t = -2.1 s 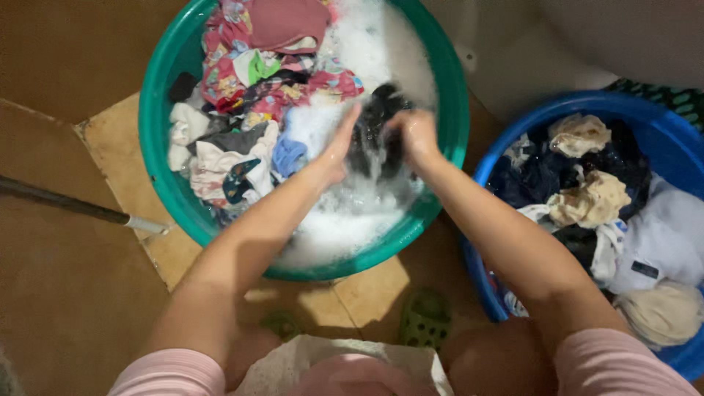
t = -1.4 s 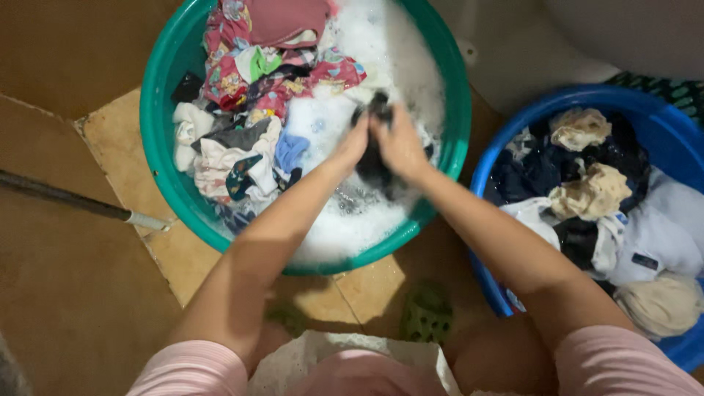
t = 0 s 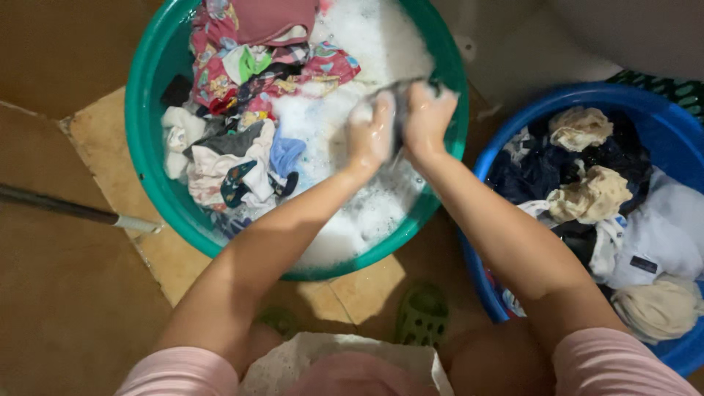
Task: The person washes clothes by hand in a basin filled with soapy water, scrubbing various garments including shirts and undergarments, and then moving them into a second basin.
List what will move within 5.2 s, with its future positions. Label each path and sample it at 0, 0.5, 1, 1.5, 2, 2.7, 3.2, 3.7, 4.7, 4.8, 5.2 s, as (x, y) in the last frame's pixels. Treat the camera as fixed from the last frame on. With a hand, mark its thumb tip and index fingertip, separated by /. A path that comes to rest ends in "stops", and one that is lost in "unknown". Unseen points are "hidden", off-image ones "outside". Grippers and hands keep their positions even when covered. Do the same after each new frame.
black garment: (401, 110) (377, 175) (431, 93) (468, 131) (544, 143) (544, 170) (545, 190) stops
white and grey garment: (227, 161) (227, 161) (227, 161) (227, 161) (227, 161) (227, 161) (227, 161) (285, 175) (360, 141) (352, 162) (346, 172)
small grey and black garment: hidden hidden hidden hidden hidden hidden (381, 198) (394, 157) stops
left hand: (385, 96)/(383, 101) (380, 154)/(357, 152) (409, 61)/(408, 52) (448, 93)/(452, 98) (512, 210)/(519, 170) (384, 157)/(397, 149) (339, 192)/(350, 140) (316, 207)/(326, 151) (304, 140)/(319, 118) (312, 174)/(328, 156) (343, 185)/(341, 145)
right hand: (416, 87)/(418, 86) (378, 145)/(385, 140) (447, 50)/(444, 42) (471, 90)/(465, 92) (517, 168)/(554, 140) (451, 155)/(453, 150) (393, 153)/(385, 143) (356, 181)/(350, 154) (442, 136)/(428, 115) (401, 176)/(390, 149) (363, 159)/(364, 145)

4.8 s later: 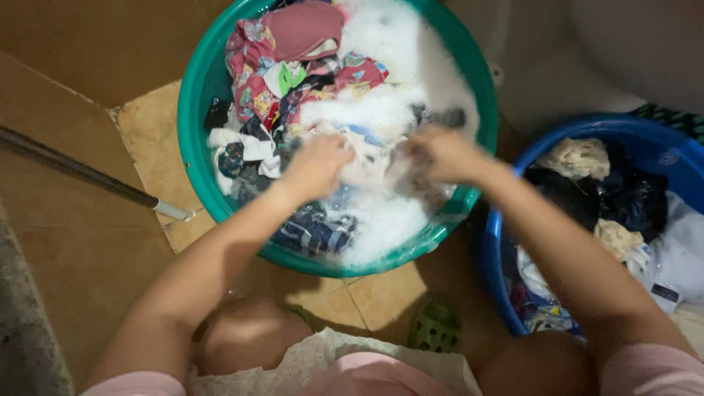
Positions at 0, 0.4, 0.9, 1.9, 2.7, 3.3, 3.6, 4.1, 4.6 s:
white and grey garment: (372, 163) (363, 175) (361, 147) (358, 150) (367, 162) (387, 141) (368, 180) (484, 92) (458, 98)
left hand: (332, 175)/(348, 158) (360, 188)/(359, 150) (297, 134)/(303, 116) (322, 121)/(333, 123) (344, 166)/(349, 160) (377, 128)/(374, 106) (357, 183)/(357, 174) (408, 125)/(392, 80) (412, 80)/(426, 75)
right hand: (416, 179)/(407, 154) (379, 165)/(380, 152) (441, 137)/(450, 124) (376, 163)/(382, 133) (382, 162)/(376, 155) (386, 128)/(389, 106) (370, 172)/(368, 158) (543, 69)/(548, 56) (508, 63)/(474, 58)

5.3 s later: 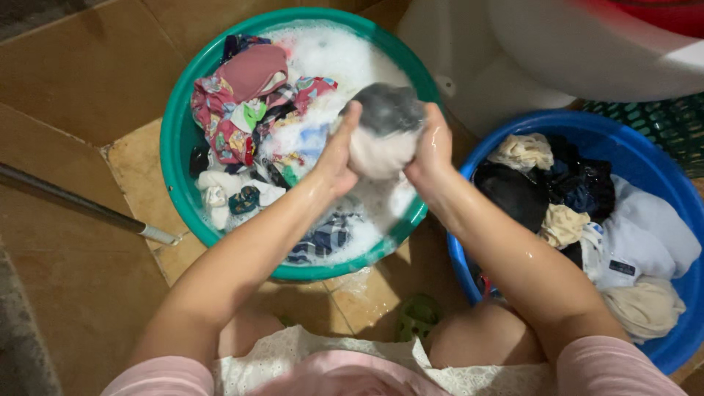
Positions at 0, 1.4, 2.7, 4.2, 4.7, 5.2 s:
white and grey garment: (385, 130) (485, 208) (528, 189) stops
navy plaid garment: (321, 239) (321, 239) (360, 195) (323, 147) (357, 135) (341, 148)
left hand: (352, 104)/(379, 107) (471, 223)/(468, 213) (322, 204)/(324, 200) (257, 149)/(247, 125) (336, 147)/(338, 134) (318, 149)/(320, 136)
right hand: (422, 103)/(403, 100) (482, 206)/(490, 189) (360, 201)/(338, 186) (390, 166)/(387, 133) (387, 116)/(375, 87) (372, 152)/(371, 132)

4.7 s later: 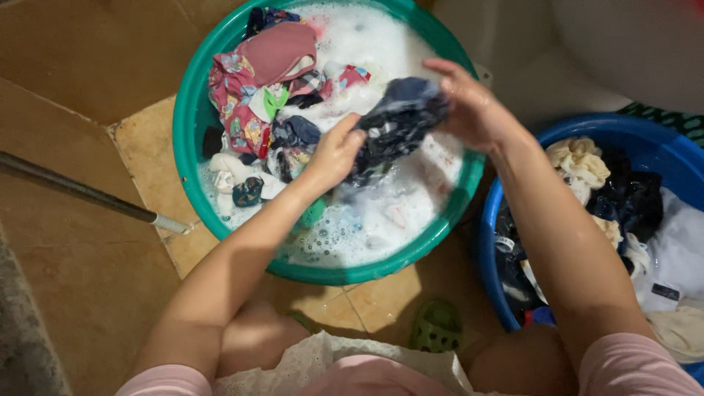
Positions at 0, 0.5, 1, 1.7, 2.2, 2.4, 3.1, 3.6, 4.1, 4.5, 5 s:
navy plaid garment: (394, 123) (367, 135) (400, 130) (378, 131) (386, 131) (464, 60) (444, 96) (502, 94) (458, 125) (412, 195) (537, 167)
left hand: (365, 135)/(367, 120) (341, 135)/(345, 121) (344, 147)/(354, 139) (340, 168)/(345, 142) (380, 119)/(381, 87) (400, 135)/(385, 104) (384, 66)/(411, 69) (437, 71)/(459, 53) (417, 121)/(433, 119) (444, 143)/(448, 160) (492, 140)/(486, 150)
right hand: (429, 102)/(415, 68) (399, 140)/(398, 117) (420, 109)/(407, 108) (353, 172)/(364, 142) (368, 135)/(367, 129) (514, 11)/(491, 17) (477, 58)/(442, 57) (539, 31)/(478, 42) (487, 80)/(458, 88) (368, 224)/(391, 211) (516, 166)/(519, 148)

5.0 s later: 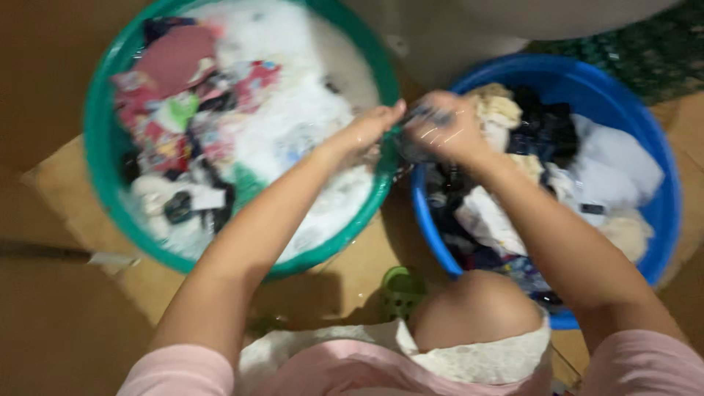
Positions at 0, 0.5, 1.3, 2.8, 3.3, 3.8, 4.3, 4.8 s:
navy plaid garment: (424, 126) (446, 178) (435, 156) stops
light blue garment: hidden hidden (200, 171) (249, 141) (74, 75) (258, 139) (44, 121) outside
left hand: (400, 108)/(401, 118) (412, 165)/(415, 144) (263, 149)/(260, 138) (280, 182)/(280, 165) (237, 80)/(203, 48) (281, 168)/(268, 143) (292, 128)/(270, 74) (263, 81)/(284, 87)
right hand: (423, 129)/(425, 111) (426, 179)/(434, 154) (290, 127)/(285, 125) (302, 180)/(292, 157) (288, 77)/(277, 60) (290, 155)/(299, 153) (304, 75)/(273, 85) (248, 140)/(240, 129)

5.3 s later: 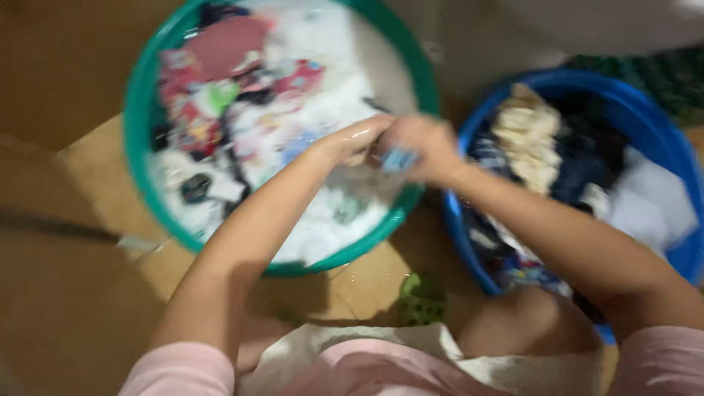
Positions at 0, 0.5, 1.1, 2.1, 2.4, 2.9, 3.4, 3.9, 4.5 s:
light blue garment: (398, 158) (507, 140) (508, 149) stops
periwinkle blue garment: (297, 147) (297, 147) (290, 155) (298, 144) (303, 110) (329, 108) (504, 134) (501, 138) (496, 145)
white garment with colorful print: (367, 158) (367, 158) (367, 158) (367, 158) (367, 158) (367, 158) (367, 158) (367, 158) (304, 128)
left hand: (398, 124)/(400, 138) (383, 147)/(381, 150) (295, 146)/(293, 140) (303, 171)/(293, 145) (333, 124)/(305, 86) (330, 89)/(350, 86) (478, 199)/(471, 165) (340, 200)/(333, 201) (299, 164)/(307, 147)
right hand: (395, 169)/(384, 145) (460, 170)/(471, 149) (299, 179)/(286, 157) (323, 132)/(322, 133) (346, 75)/(328, 81) (326, 95)/(324, 95) (462, 168)/(476, 136) (428, 140)/(432, 139) (323, 101)/(317, 99)

